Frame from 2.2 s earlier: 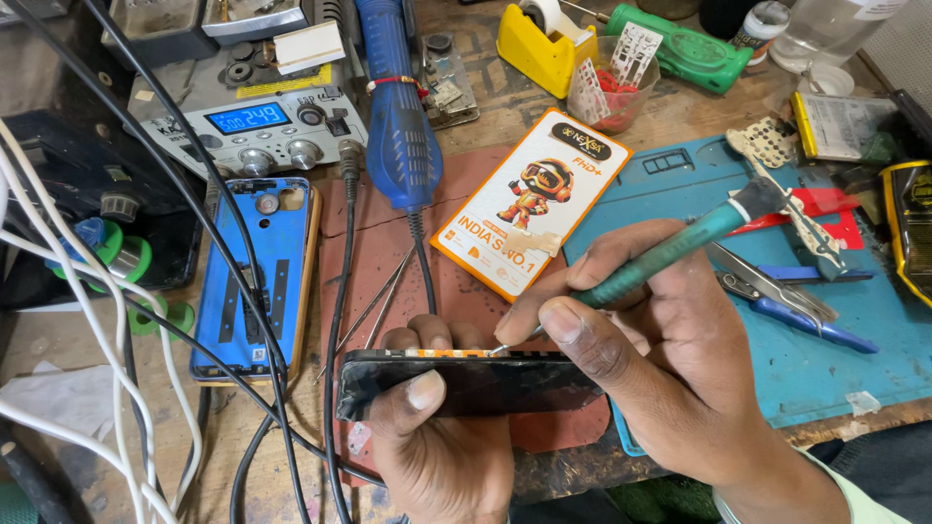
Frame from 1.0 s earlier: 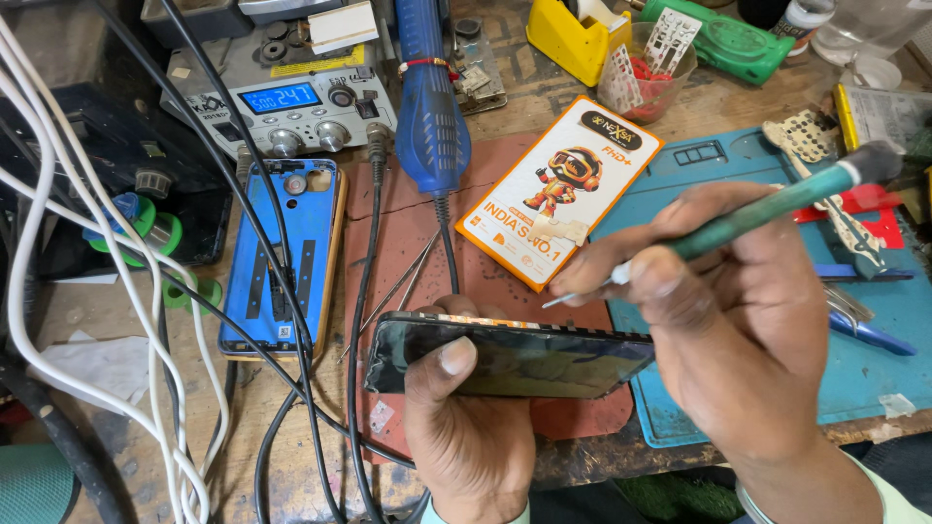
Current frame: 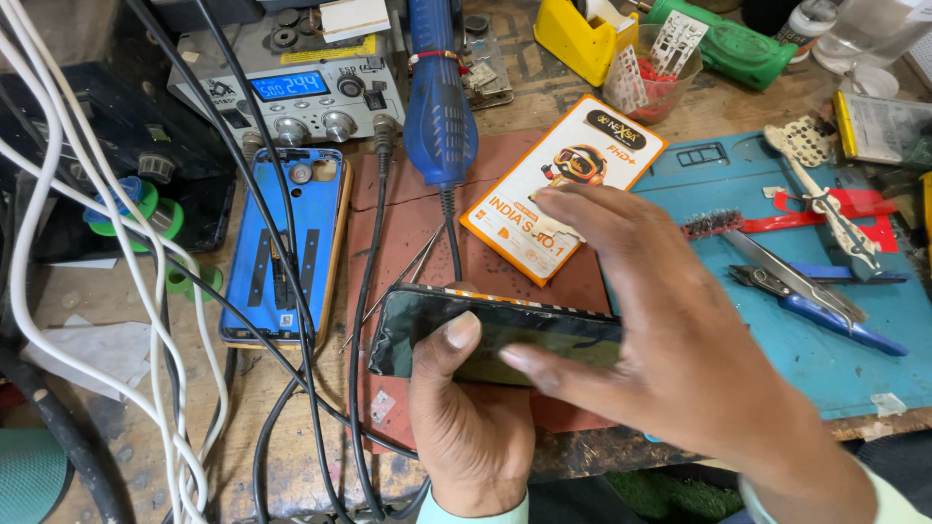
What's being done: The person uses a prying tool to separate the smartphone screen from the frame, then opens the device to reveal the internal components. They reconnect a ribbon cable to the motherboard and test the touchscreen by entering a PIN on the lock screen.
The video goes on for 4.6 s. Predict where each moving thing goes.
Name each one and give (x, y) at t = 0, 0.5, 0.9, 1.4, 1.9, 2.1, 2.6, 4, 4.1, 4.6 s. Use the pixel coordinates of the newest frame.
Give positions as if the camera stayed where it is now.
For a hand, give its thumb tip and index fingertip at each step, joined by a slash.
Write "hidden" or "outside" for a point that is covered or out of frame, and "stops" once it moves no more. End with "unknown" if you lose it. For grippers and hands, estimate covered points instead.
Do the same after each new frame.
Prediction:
black smartphone with cracked screen: (510, 339) (518, 336) (522, 335) (523, 334) (523, 336) (522, 341) (523, 354) (511, 358) stops
green precision screwdriver: (668, 247) (649, 245) (649, 245) (649, 245) (649, 245) (649, 245) (649, 245) (735, 273) (734, 273) (727, 267)
left hand: (461, 330)/(458, 294) (468, 328)/(453, 298) (466, 323)/(458, 300) (467, 326)/(455, 294) (469, 325)/(461, 302) (473, 340)/(458, 306) (483, 362)/(458, 325) (472, 366)/(450, 328) stops
right hand: (520, 357)/(555, 195) (664, 316)/(644, 265) (608, 386)/(625, 258) (647, 388)/(663, 244) (644, 383)/(649, 271) (662, 379)/(653, 273) (732, 282)/(741, 246) (612, 324)/(629, 280) (614, 323)/(632, 278) (600, 322)/(616, 283)

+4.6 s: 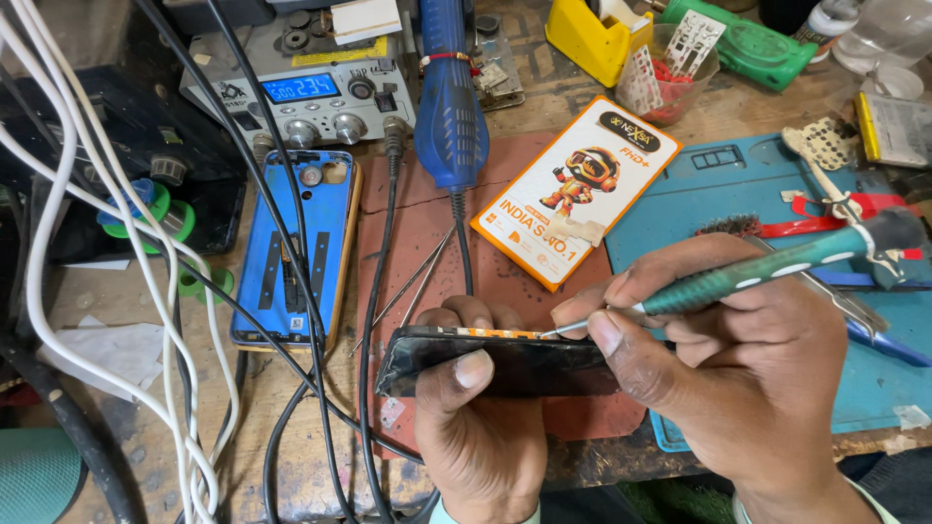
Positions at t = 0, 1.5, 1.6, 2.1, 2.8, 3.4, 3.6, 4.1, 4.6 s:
black smartphone with cracked screen: (521, 364) (519, 362) (523, 356) (525, 334) (527, 320) (517, 348) (518, 349) (519, 351) (521, 358)
green precision screwdriver: (743, 274) (734, 265) (766, 247) (821, 237) (749, 257) (771, 283) (801, 285) (817, 294) (856, 286)
left hand: (478, 366)/(456, 330) (474, 366)/(455, 329) (477, 355)/(457, 328) (467, 314)/(454, 292) (484, 291)/(462, 271) (459, 335)/(456, 311) (457, 336)/(454, 308) (459, 341)/(456, 303) (468, 351)/(452, 320)
right hand: (612, 329)/(629, 290) (602, 312)/(622, 268) (654, 283)/(665, 242) (751, 288)/(745, 300) (640, 315)/(699, 293) (660, 333)/(710, 325) (697, 313)/(734, 330) (715, 311)/(743, 340) (825, 321)/(760, 326)

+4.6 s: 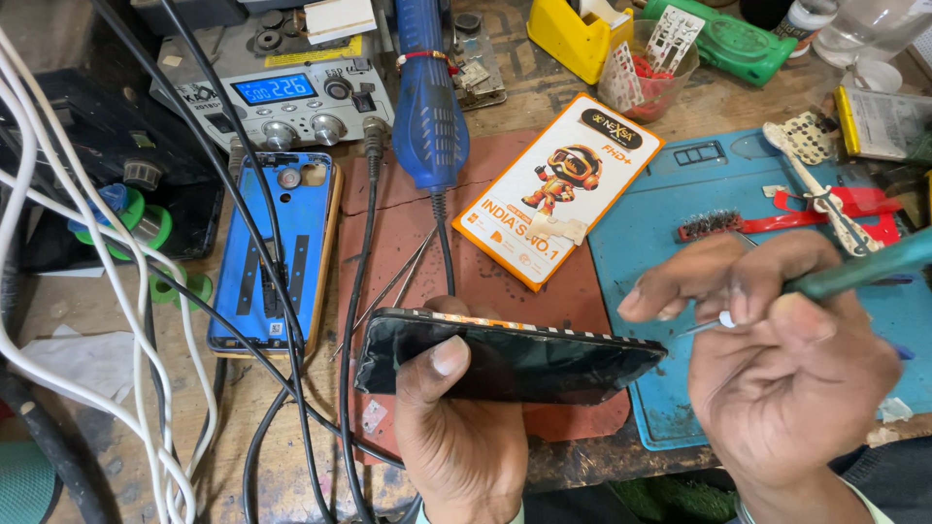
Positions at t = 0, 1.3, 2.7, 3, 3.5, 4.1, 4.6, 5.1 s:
green precision screwdriver: (837, 279) (701, 258) (712, 258) (719, 257) hidden hidden hidden hidden
left hand: (454, 352)/(438, 321) (454, 358)/(442, 334) (461, 353)/(450, 319) (460, 351)/(453, 318) (453, 350)/(454, 316) (454, 342)/(457, 313) (453, 340)/(457, 322) (453, 344)/(465, 315)
right hand: (807, 316)/(743, 321) (579, 332)/(606, 278) (595, 327)/(628, 287) (600, 327)/(636, 284) (621, 481)/(633, 509) outside outside/(619, 521) outside/(598, 512)

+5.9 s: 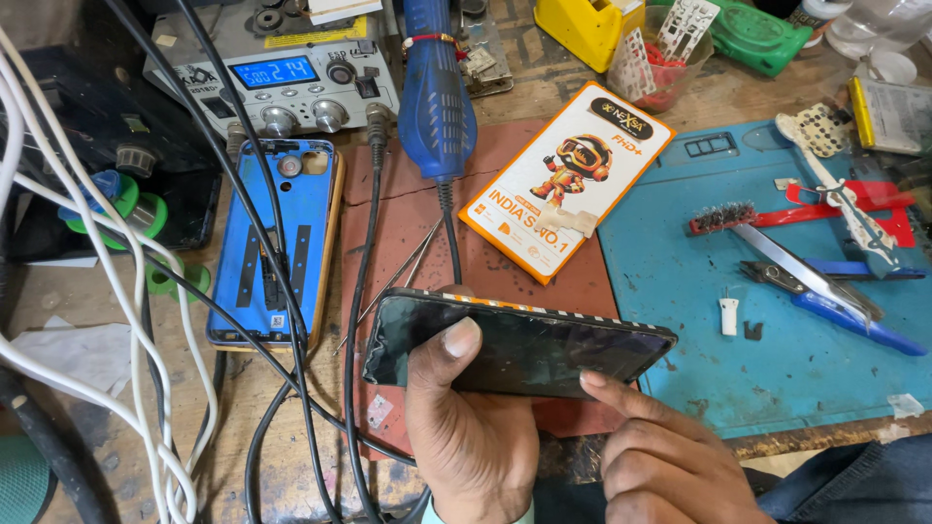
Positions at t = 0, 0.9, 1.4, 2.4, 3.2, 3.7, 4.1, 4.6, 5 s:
left hand: (454, 335)/(456, 308) (458, 334)/(460, 307) (454, 335)/(459, 308) (456, 334)/(455, 304) (461, 334)/(454, 302) (462, 336)/(454, 303) (457, 337)/(462, 310) (467, 334)/(462, 303) (472, 329)/(469, 302)
right hand: (600, 506)/(636, 508) (604, 512)/(644, 516) outside/(617, 519) (612, 517)/(647, 513) (619, 517)/(654, 516) (628, 485)/(656, 499) outside/(619, 522) (620, 510)/(651, 499) (609, 505)/(643, 496)

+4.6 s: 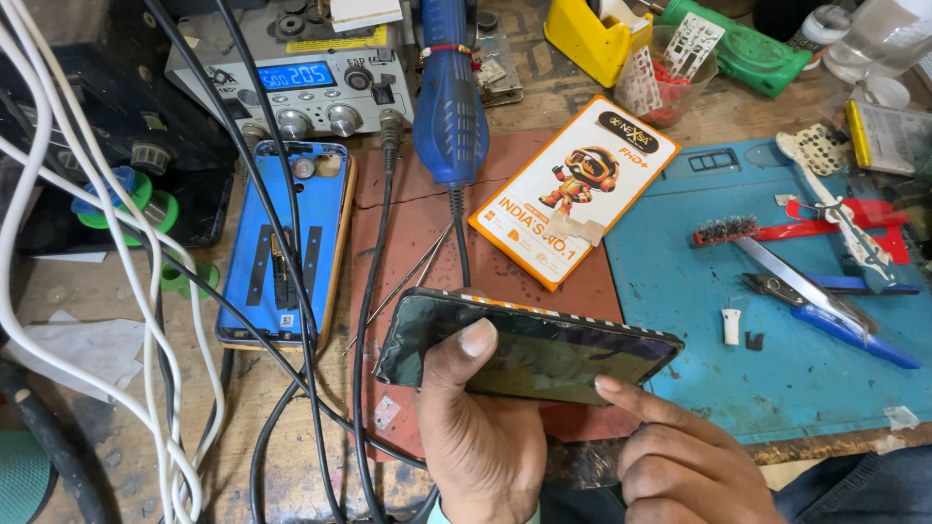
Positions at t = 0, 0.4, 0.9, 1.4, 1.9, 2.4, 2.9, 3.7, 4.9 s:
black smartphone with cracked screen: (526, 348) (531, 345) (530, 346) (529, 346) (521, 354) (532, 348) (536, 348) (525, 373) (527, 364)
green precision screwdriver: hidden hidden hidden hidden hidden (633, 448) (684, 422) (770, 341) (791, 389)
left hand: (472, 339)/(466, 308) (477, 334)/(474, 307) (474, 338)/(508, 311) (477, 338)/(464, 298) (465, 342)/(486, 309) (485, 335)/(464, 295) (487, 342)/(473, 295) (503, 385)/(473, 350) (492, 368)/(464, 332)
right hand: (620, 518)/(651, 507) (609, 512)/(644, 504) outside/(591, 518) outside/(656, 517) (565, 485)/(584, 481) (647, 451)/(660, 438) (674, 474)/(689, 439) (651, 363)/(665, 343) (676, 371)/(698, 347)

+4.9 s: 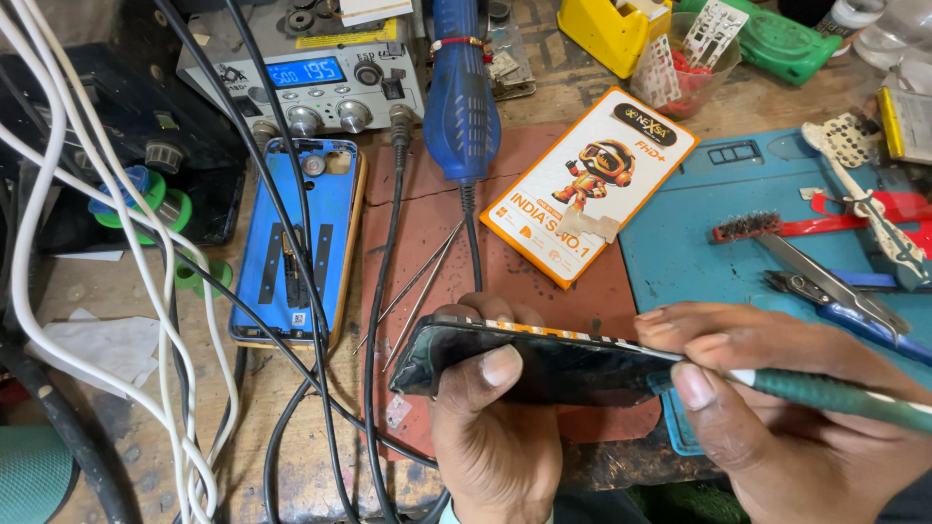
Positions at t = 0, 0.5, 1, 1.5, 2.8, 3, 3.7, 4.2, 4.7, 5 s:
green precision screwdriver: (815, 392) (790, 360) (784, 360) (850, 383) (772, 395) (701, 365) (664, 477) (715, 513) (704, 468) (708, 478)
left hand: (504, 366)/(475, 330) (506, 371)/(480, 340) (506, 369)/(480, 338) (496, 351)/(482, 312) (496, 350)/(488, 309) (493, 351)/(494, 310) (495, 355)/(486, 305) (491, 347)/(481, 308) stops
right hand: (694, 371)/(717, 347) (648, 351)/(666, 328) (644, 352)/(663, 332) (755, 341)/(776, 323) (634, 385)/(744, 295) (580, 382)/(697, 304) (642, 490)/(658, 494) (664, 492)/(702, 501) (663, 492)/(670, 471) (666, 501)/(671, 486)

